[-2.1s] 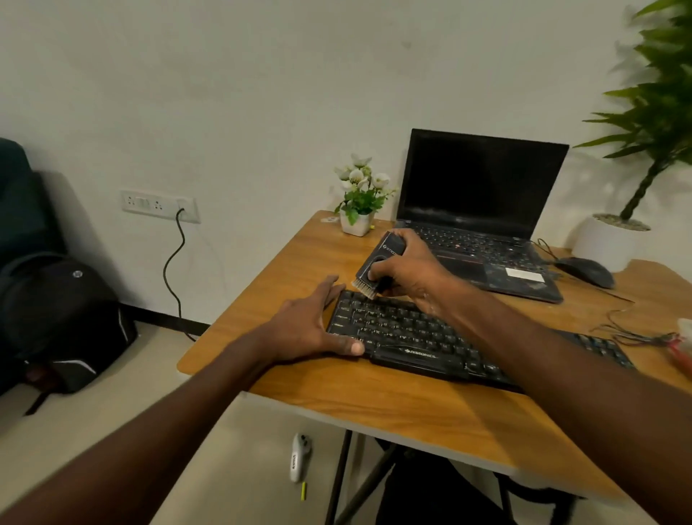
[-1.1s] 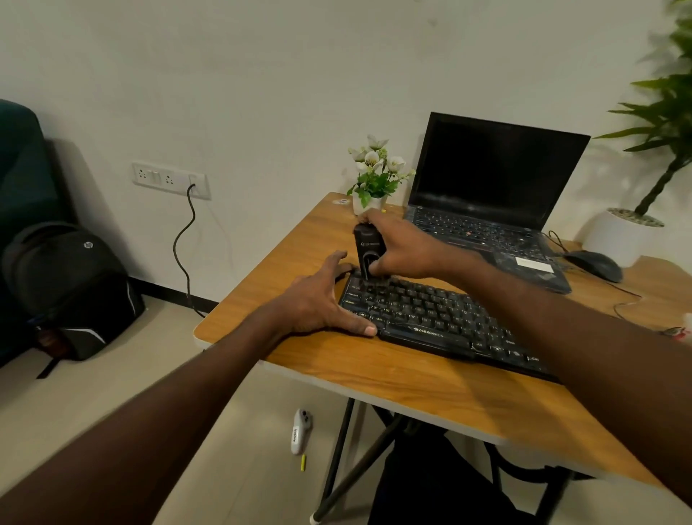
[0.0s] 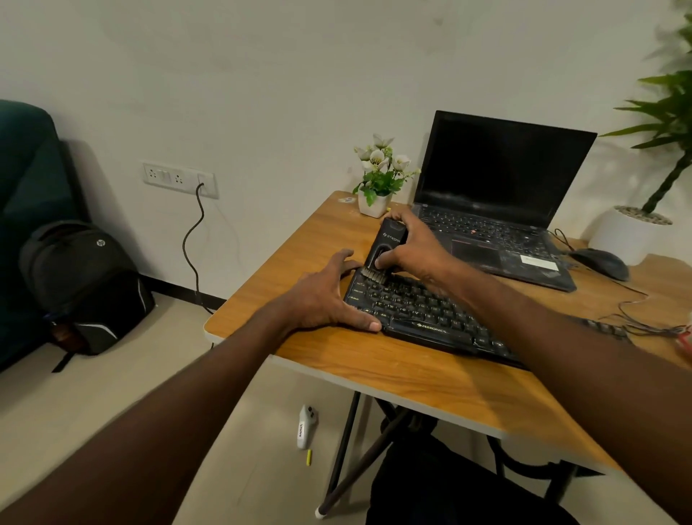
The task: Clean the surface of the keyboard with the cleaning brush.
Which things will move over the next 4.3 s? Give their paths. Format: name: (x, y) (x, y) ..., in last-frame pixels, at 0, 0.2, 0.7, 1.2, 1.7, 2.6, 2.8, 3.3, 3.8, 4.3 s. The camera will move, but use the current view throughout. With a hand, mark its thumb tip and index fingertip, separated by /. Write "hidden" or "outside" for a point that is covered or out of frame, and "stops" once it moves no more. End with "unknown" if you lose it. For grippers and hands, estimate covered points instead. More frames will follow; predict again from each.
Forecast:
black cleaning brush: (385, 248) (394, 250) (383, 250) (377, 243) (407, 258) (422, 261) (416, 255) (441, 266) (460, 265) (476, 267)
left hand: (383, 329)/(357, 252) (381, 329)/(357, 253) (381, 326)/(358, 254) (381, 329)/(360, 256) (383, 330)/(359, 257) (382, 327)/(360, 258) (382, 326)/(360, 258) (382, 325)/(360, 257) (381, 325)/(360, 258) (385, 314)/(359, 258)
right hand: (378, 267)/(383, 223) (389, 268)/(386, 221) (375, 270)/(380, 221) (373, 264)/(372, 218) (404, 273)/(404, 225) (421, 279)/(407, 233) (418, 272)/(410, 220) (440, 283)/(424, 237) (456, 285)/(447, 239) (469, 284)/(467, 237)

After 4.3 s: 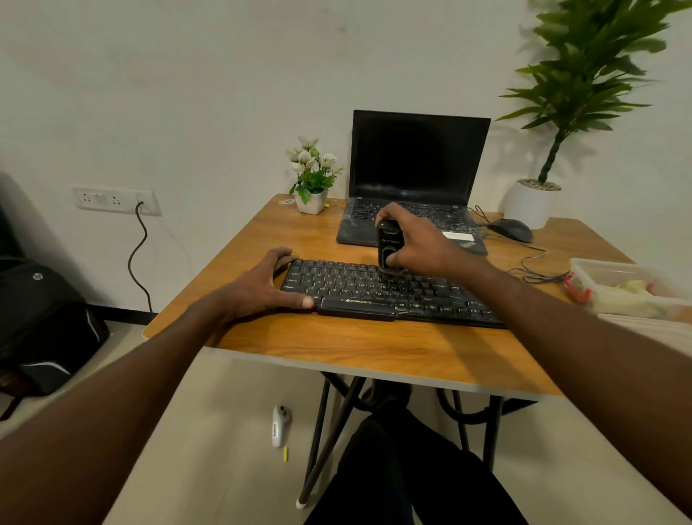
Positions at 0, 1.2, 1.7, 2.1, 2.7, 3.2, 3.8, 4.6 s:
black cleaning brush: (390, 245) (434, 257) (442, 256) (437, 248) (446, 254) (474, 252) (466, 265) (477, 257)
left hand: (313, 296)/(293, 252) (371, 265)/(353, 256) (371, 265)/(352, 255) (372, 266)/(353, 257) (372, 266)/(351, 258) (375, 266)/(354, 255) (441, 273)/(425, 274) (438, 273)/(426, 275)
right hand: (387, 260)/(379, 219) (433, 271)/(423, 232) (439, 271)/(433, 230) (440, 266)/(423, 228) (444, 273)/(436, 232) (467, 268)/(465, 225) (461, 279)/(452, 241) (472, 274)/(462, 236)

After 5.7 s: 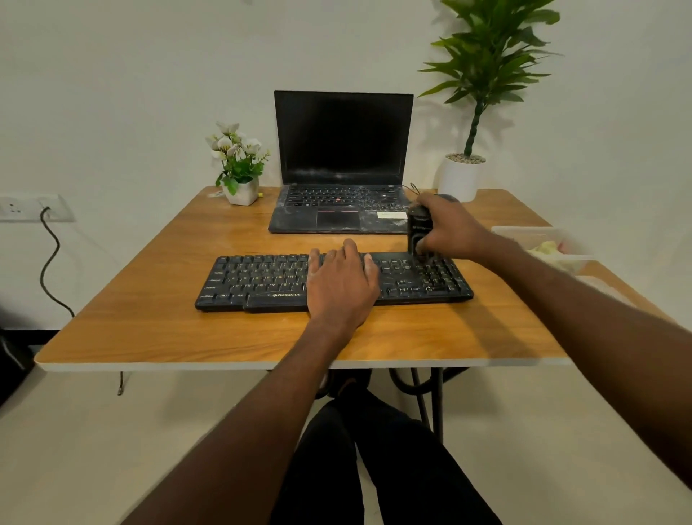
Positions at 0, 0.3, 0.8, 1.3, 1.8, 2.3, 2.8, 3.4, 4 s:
black cleaning brush: (419, 232) (434, 231) (448, 235) (462, 242) (464, 243) (413, 219) (259, 226) (204, 239) (222, 237)
left hand: (367, 255)/(353, 256) (367, 254)/(352, 252) (367, 254)/(350, 252) (368, 255)/(349, 251) (369, 255)/(349, 249) (316, 253)/(308, 229) (240, 309)/(221, 240) stops
right hand: (420, 250)/(413, 211) (430, 253)/(425, 213) (448, 254)/(433, 215) (462, 260)/(450, 219) (464, 263)/(455, 220) (401, 234)/(408, 181) (254, 241)/(247, 192) (207, 256)/(179, 216) (225, 258)/(199, 217)

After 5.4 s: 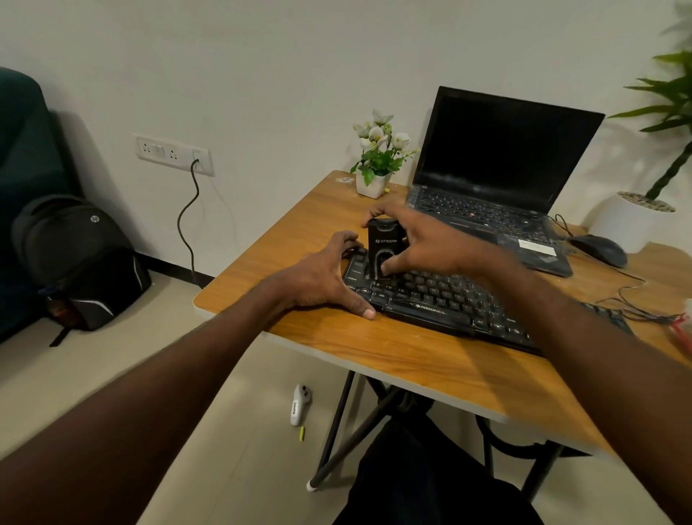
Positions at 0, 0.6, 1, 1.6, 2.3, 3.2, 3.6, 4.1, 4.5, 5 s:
black cleaning brush: (387, 250) (396, 256) (410, 248) (405, 245) (423, 263) (460, 246) (462, 260) (483, 275) (486, 264) (505, 272)
left hand: (376, 317)/(364, 235) (376, 317)/(364, 238) (374, 318)/(362, 239) (374, 317)/(361, 241) (375, 318)/(363, 244) (384, 239)/(356, 227) (410, 258)/(395, 245) (405, 258)/(394, 248) stops
right hand: (382, 264)/(367, 216) (396, 269)/(371, 221) (408, 264)/(387, 216) (400, 263)/(391, 214) (417, 281)/(409, 232) (451, 263)/(452, 212) (455, 273)/(443, 223) (475, 291)/(460, 246) (481, 283)/(474, 237) (502, 285)/(484, 241)

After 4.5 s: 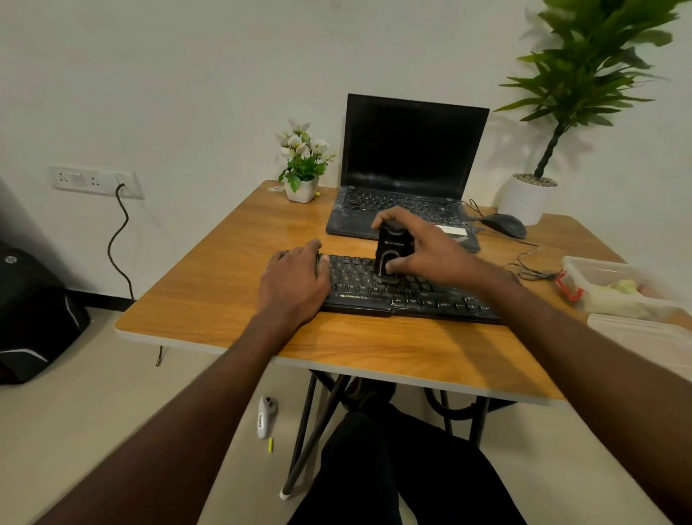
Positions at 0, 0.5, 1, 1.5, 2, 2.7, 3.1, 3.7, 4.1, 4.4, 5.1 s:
black cleaning brush: (393, 249) (411, 254) (421, 262) (413, 267) (436, 263) (457, 257) (468, 271) (475, 268) (481, 267) (485, 268) (524, 260)
left hand: (323, 254)/(318, 245) (325, 254)/(319, 248) (324, 253)/(319, 246) (323, 253)/(319, 246) (325, 253)/(319, 247) (359, 250)/(342, 238) (403, 267)/(389, 255) (425, 278)/(422, 258) (420, 280)/(417, 269) (420, 279)/(416, 270) (466, 283)/(450, 270)
right hand: (391, 266)/(378, 226) (411, 266)/(390, 228) (419, 275)/(400, 237) (412, 281)/(390, 244) (436, 275)/(418, 236) (449, 270)/(446, 225) (463, 288)/(446, 244) (465, 278)/(476, 227) (472, 282)/(481, 234) (478, 282)/(481, 236) (511, 273)/(529, 223)

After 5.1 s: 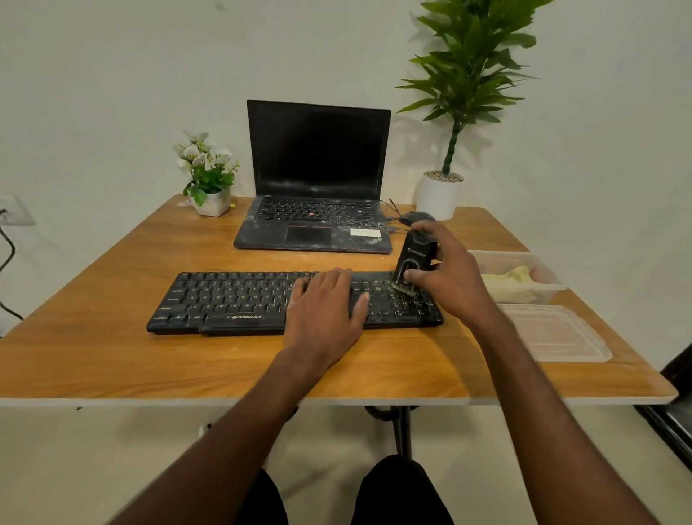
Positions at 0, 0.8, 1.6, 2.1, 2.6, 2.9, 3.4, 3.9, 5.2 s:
black cleaning brush: (414, 261) (413, 263) (403, 270) (402, 273) (418, 268) (424, 272) (439, 273) (438, 265) (420, 272)
left hand: (362, 289)/(351, 277) (397, 314)/(347, 274) stops
right hand: (405, 274)/(414, 224) (405, 278)/(403, 230) (399, 280)/(390, 233) (399, 283)/(393, 237) (412, 281)/(406, 234) (420, 286)/(409, 240) (435, 289)/(429, 243) (426, 282)/(430, 236) (412, 287)/(409, 240)

